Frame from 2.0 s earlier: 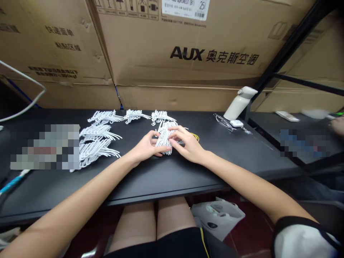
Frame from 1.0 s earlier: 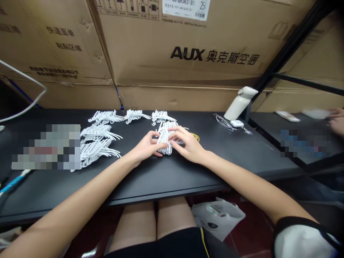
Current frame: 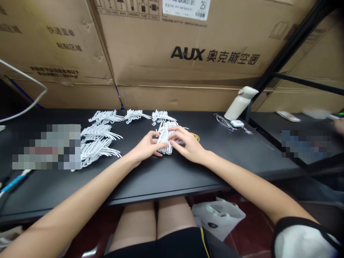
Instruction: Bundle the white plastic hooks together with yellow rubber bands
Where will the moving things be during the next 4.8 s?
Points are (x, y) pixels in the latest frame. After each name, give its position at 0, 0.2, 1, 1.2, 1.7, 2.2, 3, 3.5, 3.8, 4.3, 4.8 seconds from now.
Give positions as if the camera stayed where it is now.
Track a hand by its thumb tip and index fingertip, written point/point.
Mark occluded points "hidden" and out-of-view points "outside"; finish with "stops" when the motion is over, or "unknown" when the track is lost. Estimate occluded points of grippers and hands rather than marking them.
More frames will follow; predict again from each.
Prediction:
banded bundle of white hooks: (164, 141) (165, 141) (165, 141) (166, 139) (177, 120) (191, 116) (202, 113) stops
pile of loose white hooks: (97, 150) (97, 150) (97, 150) (97, 150) (97, 150) (97, 150) (97, 150) (97, 150) (97, 147) (128, 141) (135, 136)
left hand: (172, 147)/(161, 138) (172, 146)/(161, 138) (172, 145)/(161, 138) (172, 143)/(161, 137) (160, 126)/(164, 133) (168, 136)/(164, 139) (166, 142)/(163, 142) (118, 125)/(114, 118) (107, 154)/(97, 143) (137, 143)/(132, 133) (140, 123)/(141, 121)
right hand: (172, 142)/(170, 143) (172, 142)/(170, 143) (176, 141)/(170, 143) (181, 144)/(170, 140) (181, 129)/(182, 117) unknown

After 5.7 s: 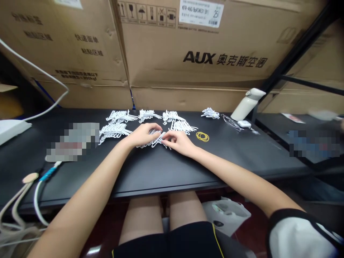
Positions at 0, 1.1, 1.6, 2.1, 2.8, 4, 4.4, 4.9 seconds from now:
small bunch of white hooks: hidden (169, 125) (165, 128) (148, 120) (157, 128) (158, 130) stops
left hand: (161, 133)/(163, 132) (154, 130)/(157, 128) (166, 122)/(164, 119) (150, 108)/(149, 113) (162, 118)/(159, 126) (164, 120)/(161, 128) (165, 122)/(160, 131) (165, 123)/(161, 130)
right hand: (163, 142)/(162, 141) (175, 125)/(177, 125) (173, 127)/(175, 127) (163, 143)/(161, 139) (166, 139)/(163, 142) (166, 142)/(166, 142) (170, 140)/(168, 140) (170, 141)/(167, 141)

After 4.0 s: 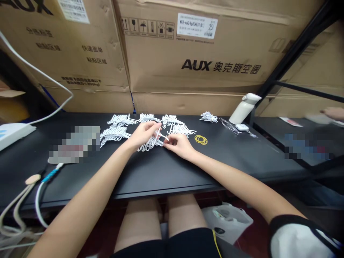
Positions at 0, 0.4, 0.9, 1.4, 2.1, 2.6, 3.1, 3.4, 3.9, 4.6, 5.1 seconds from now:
small bunch of white hooks: (157, 133) (158, 135) (158, 135) (154, 129) (152, 129) (151, 130) (156, 141) (154, 139) (153, 143) (152, 147) (154, 146)
left hand: (163, 124)/(160, 132) (164, 126)/(160, 134) (165, 127)/(160, 133) (160, 120)/(155, 122) (156, 118)/(153, 123) (157, 119)/(153, 123) (167, 128)/(159, 136) (164, 125)/(160, 135) (167, 134)/(163, 141) (161, 143)/(161, 141) (159, 142)/(160, 141)

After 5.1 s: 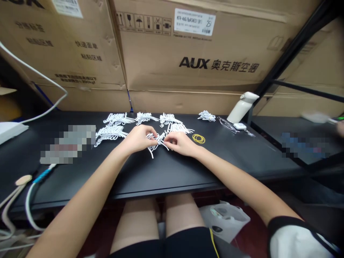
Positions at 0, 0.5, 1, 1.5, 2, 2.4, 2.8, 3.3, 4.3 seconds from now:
small bunch of white hooks: (150, 145) (150, 145) (142, 148) (142, 147) (139, 128) (148, 132) (154, 133) (155, 136) (161, 133)
white plastic hook: hidden hidden (162, 140) (163, 144) (183, 157) (165, 133) (157, 142) (154, 144) hidden
left hand: (155, 142)/(156, 140) (156, 142)/(157, 140) (157, 146)/(159, 136) (156, 144)/(154, 143) (156, 122)/(150, 131) (155, 117)/(156, 128) (158, 121)/(158, 131) (157, 120)/(158, 127) (165, 126)/(162, 128)
right hand: (166, 144)/(165, 146) (166, 144)/(166, 148) (166, 142)/(166, 146) (169, 144)/(167, 147) (189, 156)/(188, 155) (169, 134)/(169, 134) (162, 145)/(162, 144) (159, 147)/(161, 145) (166, 136)/(166, 136)

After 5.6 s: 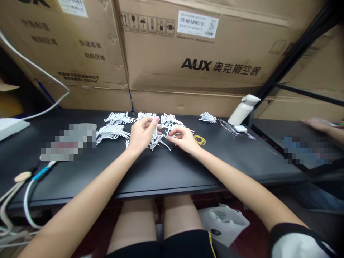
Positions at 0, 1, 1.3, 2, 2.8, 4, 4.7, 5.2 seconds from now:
small bunch of white hooks: (156, 129) (158, 130) (158, 131) (160, 131) (161, 132) (163, 135) stops
white plastic hook: hidden (163, 143) (165, 144) (174, 122) (167, 131) hidden hidden hidden
left hand: (160, 118)/(159, 124) (163, 123)/(158, 129) (163, 124)/(158, 131) (166, 126)/(161, 132) (165, 128)/(162, 133) (168, 131)/(164, 139) (168, 128)/(162, 138) (167, 127)/(163, 137)
right hand: (166, 139)/(170, 137) (169, 146)/(166, 145) (174, 148)/(170, 148) (178, 128)/(179, 127) (170, 136)/(170, 135) (168, 139)/(169, 138) stops

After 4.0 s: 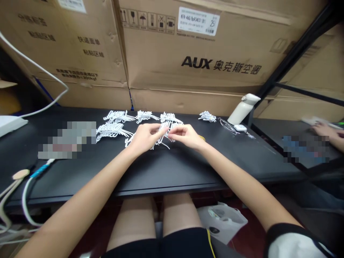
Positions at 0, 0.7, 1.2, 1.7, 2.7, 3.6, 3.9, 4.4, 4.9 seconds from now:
small bunch of white hooks: (162, 133) (161, 134) (160, 134) (160, 134) (157, 134) (151, 127) (152, 127) (157, 129) (161, 133)
white plastic hook: hidden hidden hidden hidden (165, 139) (167, 145) (174, 128) (170, 128) (166, 133)
left hand: (168, 129)/(163, 138) (167, 127)/(162, 137) (166, 126)/(163, 136) (167, 127)/(163, 136) (164, 125)/(161, 134) (154, 115)/(155, 123) (155, 115)/(156, 123) (162, 120)/(162, 128) (167, 124)/(166, 131)
right hand: (168, 137)/(169, 137) (168, 137)/(170, 138) (168, 139)/(169, 139) (167, 140)/(168, 139) (166, 135)/(168, 139) (175, 150)/(175, 151) (179, 135)/(179, 134) (172, 134)/(174, 134) (168, 136)/(169, 136)

